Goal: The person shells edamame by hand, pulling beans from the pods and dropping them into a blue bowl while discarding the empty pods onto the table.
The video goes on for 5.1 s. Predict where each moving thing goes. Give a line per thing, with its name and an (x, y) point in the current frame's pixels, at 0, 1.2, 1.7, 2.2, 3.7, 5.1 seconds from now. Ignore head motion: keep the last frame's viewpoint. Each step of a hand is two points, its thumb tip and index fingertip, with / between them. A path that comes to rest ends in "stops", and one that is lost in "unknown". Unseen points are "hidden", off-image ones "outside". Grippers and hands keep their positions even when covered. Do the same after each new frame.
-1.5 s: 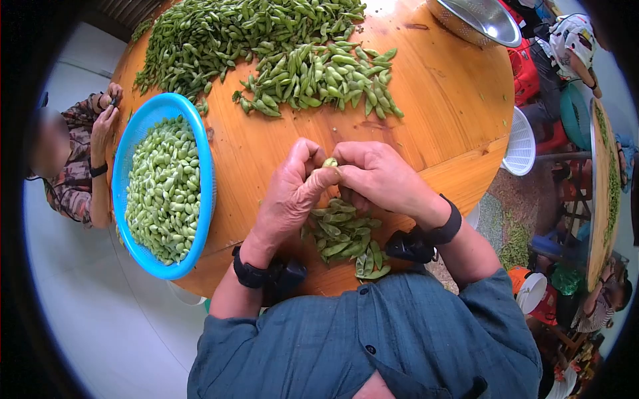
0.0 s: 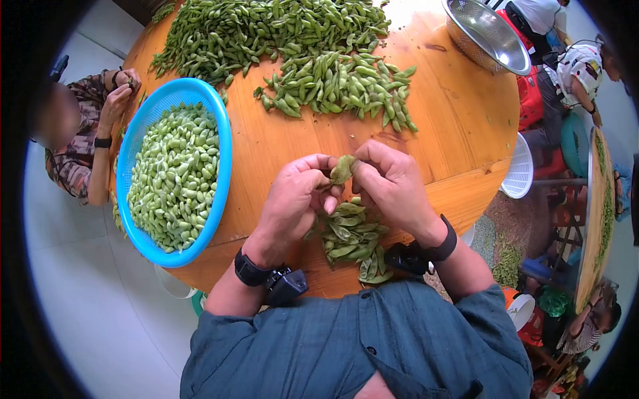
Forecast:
small dark shelling blade: hidden (355, 174) (362, 175) (371, 164) hidden hidden
green edamame pod: hidden hidden hidden (298, 104) (351, 167) (350, 171)
left hand: (330, 174)/(340, 168) (346, 76)/(333, 71) (339, 80)/(332, 73) (310, 101)/(301, 90) (341, 174)/(341, 174) (347, 170)/(346, 180)
right hand: (358, 167)/(354, 170) (365, 179)/(357, 170) (364, 177)/(356, 170) (366, 164)/(357, 157) (365, 166)/(357, 162) (358, 165)/(357, 174)

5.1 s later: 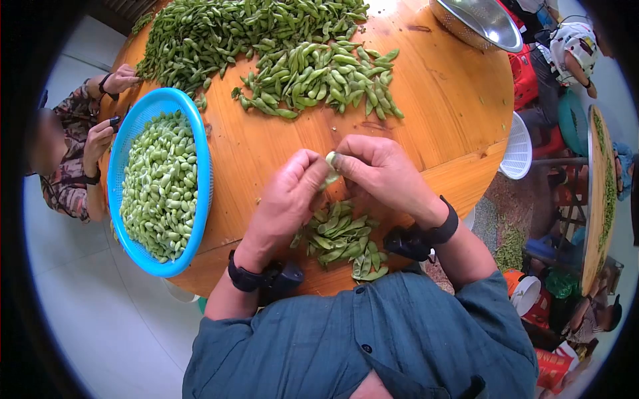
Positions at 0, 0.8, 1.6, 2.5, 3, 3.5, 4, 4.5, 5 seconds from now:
small dark shelling blade: hidden hidden (352, 175) (357, 160) (352, 167) (349, 170) (352, 168) (345, 195) (366, 163)
green edamame pod: (332, 167) (332, 167) (333, 190) hidden hidden hidden hidden hidden hidden
green edamame pod: hidden hidden hidden (311, 143) (329, 166) (335, 172) (332, 168) (318, 160) (333, 169)
left hand: (327, 166)/(329, 176) (328, 174)/(327, 172) (177, 209)/(181, 188) (309, 145)/(305, 141) (326, 174)/(319, 170) (328, 178)/(323, 173) (328, 172)/(321, 166) (310, 149)/(319, 150) (334, 176)/(323, 167)
right hand: (340, 160)/(340, 169) (340, 155)/(343, 164) (344, 171)/(346, 169) (352, 160)/(347, 140) (346, 168)/(340, 159) (348, 170)/(345, 168) (347, 170)/(341, 168) (330, 197)/(335, 186) (338, 165)/(340, 165)

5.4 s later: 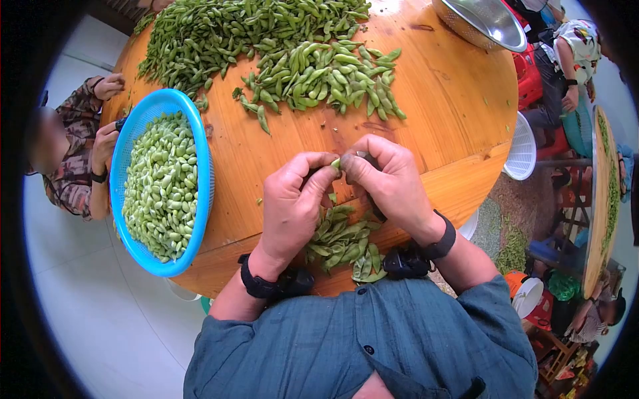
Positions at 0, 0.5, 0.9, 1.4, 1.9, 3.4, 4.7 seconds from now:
small dark shelling blade: (365, 162) (367, 163) (367, 164) (365, 164) (356, 172) (341, 185) (348, 165)
green edamame pod: (334, 165) (336, 166) (339, 171) (337, 170) (332, 189) hidden hidden
green edamame pod: hidden hidden hidden hidden hidden (334, 97) (340, 165)
left hand: (335, 174)/(333, 163) (332, 175)/(331, 163) (338, 179)/(336, 166) (334, 179)/(329, 168) (319, 168)/(322, 167) (329, 101)/(330, 87) (335, 173)/(327, 166)
right hand: (342, 160)/(345, 169) (343, 164)/(341, 164) (345, 166)/(339, 167) (346, 167)/(339, 170) (341, 177)/(338, 176) (346, 190)/(340, 178) (353, 165)/(352, 160)

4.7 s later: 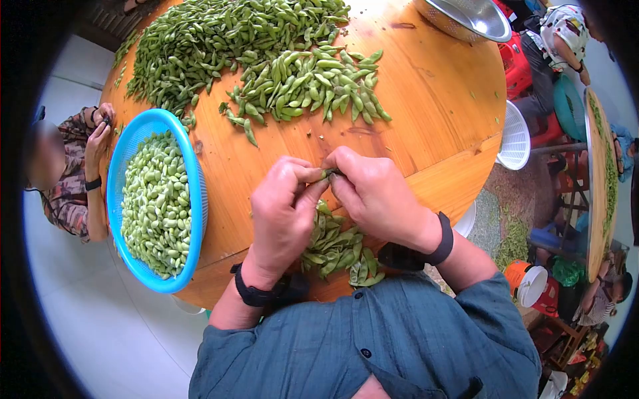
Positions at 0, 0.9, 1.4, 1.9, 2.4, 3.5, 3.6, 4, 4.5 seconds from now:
small dark shelling blade: (334, 173) (336, 180) (337, 180) (335, 170) (317, 194) (331, 165) (330, 167) (328, 176) (330, 170)
green edamame pod: (326, 174) (308, 177) (313, 179) (324, 167) hidden hidden hidden hidden hidden
green edamame pod: hidden hidden hidden hidden (287, 116) (319, 167) (321, 169) (315, 177) (313, 173)
left hand: (321, 181)/(313, 176) (297, 164)/(308, 172) (297, 168)/(309, 176) (271, 146)/(281, 147) (287, 120)/(282, 110) (318, 174)/(310, 174) (321, 174)/(312, 174) (299, 171)/(302, 177) (311, 176)/(307, 166)
right hand: (339, 173)/(338, 167) (321, 183)/(326, 179) (320, 184)/(322, 172) (327, 169)/(327, 160) (324, 198)/(311, 186) (333, 165)/(333, 158) (331, 168)/(333, 162) (329, 174)/(329, 175) (328, 171)/(328, 173)

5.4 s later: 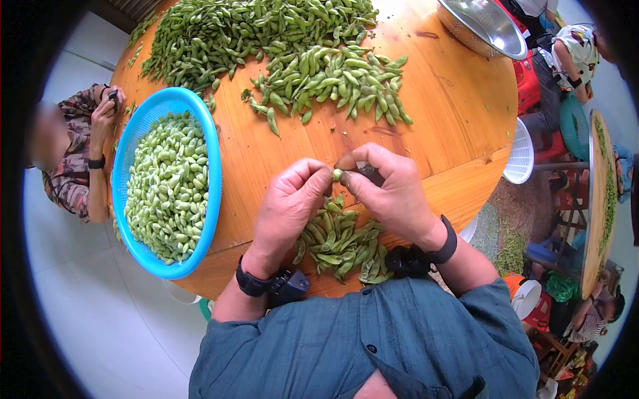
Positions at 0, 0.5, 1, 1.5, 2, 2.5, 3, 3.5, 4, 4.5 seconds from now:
small dark shelling blade: (367, 172) (366, 169) (350, 178) (356, 178) (349, 184) (342, 189) (336, 194) (347, 177) (360, 166) (350, 169)
green edamame pod: (336, 175) (334, 175) (322, 174) (316, 184) (332, 189) (318, 209) hidden hidden hidden hidden
green edamame pod: hidden hidden hidden hidden hidden hidden hidden (286, 115) (336, 165) (342, 171)
left hand: (328, 169)/(333, 178) (337, 182)/(326, 173) (315, 161)/(319, 173) (298, 161)/(315, 178) (327, 169)/(332, 187) (170, 185)/(170, 178) (286, 109)/(270, 96) (286, 119)/(280, 116) (332, 169)/(328, 165) (340, 181)/(333, 171)
right hand: (343, 177)/(345, 165) (346, 171)/(342, 172) (336, 177)/(336, 171) (324, 186)/(330, 168) (334, 184)/(344, 180) (329, 216)/(323, 203) (336, 200)/(335, 189) (351, 181)/(336, 172) (356, 168)/(349, 159) (353, 171)/(351, 165)

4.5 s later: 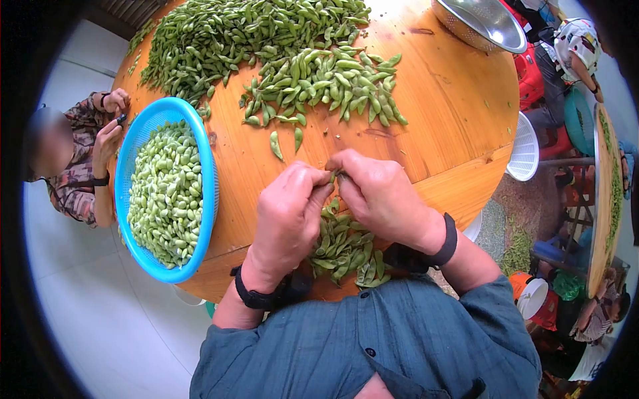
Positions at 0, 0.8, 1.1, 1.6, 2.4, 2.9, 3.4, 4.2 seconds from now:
small dark shelling blade: (341, 174) (338, 187) (351, 181) (344, 186) (332, 193) (349, 174) stops
green edamame pod: (332, 177) (316, 186) (322, 194) (321, 190) hidden hidden hidden hidden
green edamame pod: (276, 146) (276, 146) (276, 146) (276, 146) (279, 142) (327, 168) (323, 171) (332, 174)
left hand: (331, 187)/(323, 177) (314, 178)/(313, 184) (309, 180)/(317, 191) (315, 186)/(324, 203) (281, 151)/(266, 146) (321, 177)/(322, 171) (319, 175)/(308, 168) (329, 186)/(321, 183)
right hand: (344, 176)/(342, 170) (337, 188)/(336, 186) (327, 192)/(337, 184) (330, 192)/(329, 184) (333, 196)/(325, 188) (342, 175)/(337, 170) (347, 177)/(341, 175) (343, 176)/(338, 171)

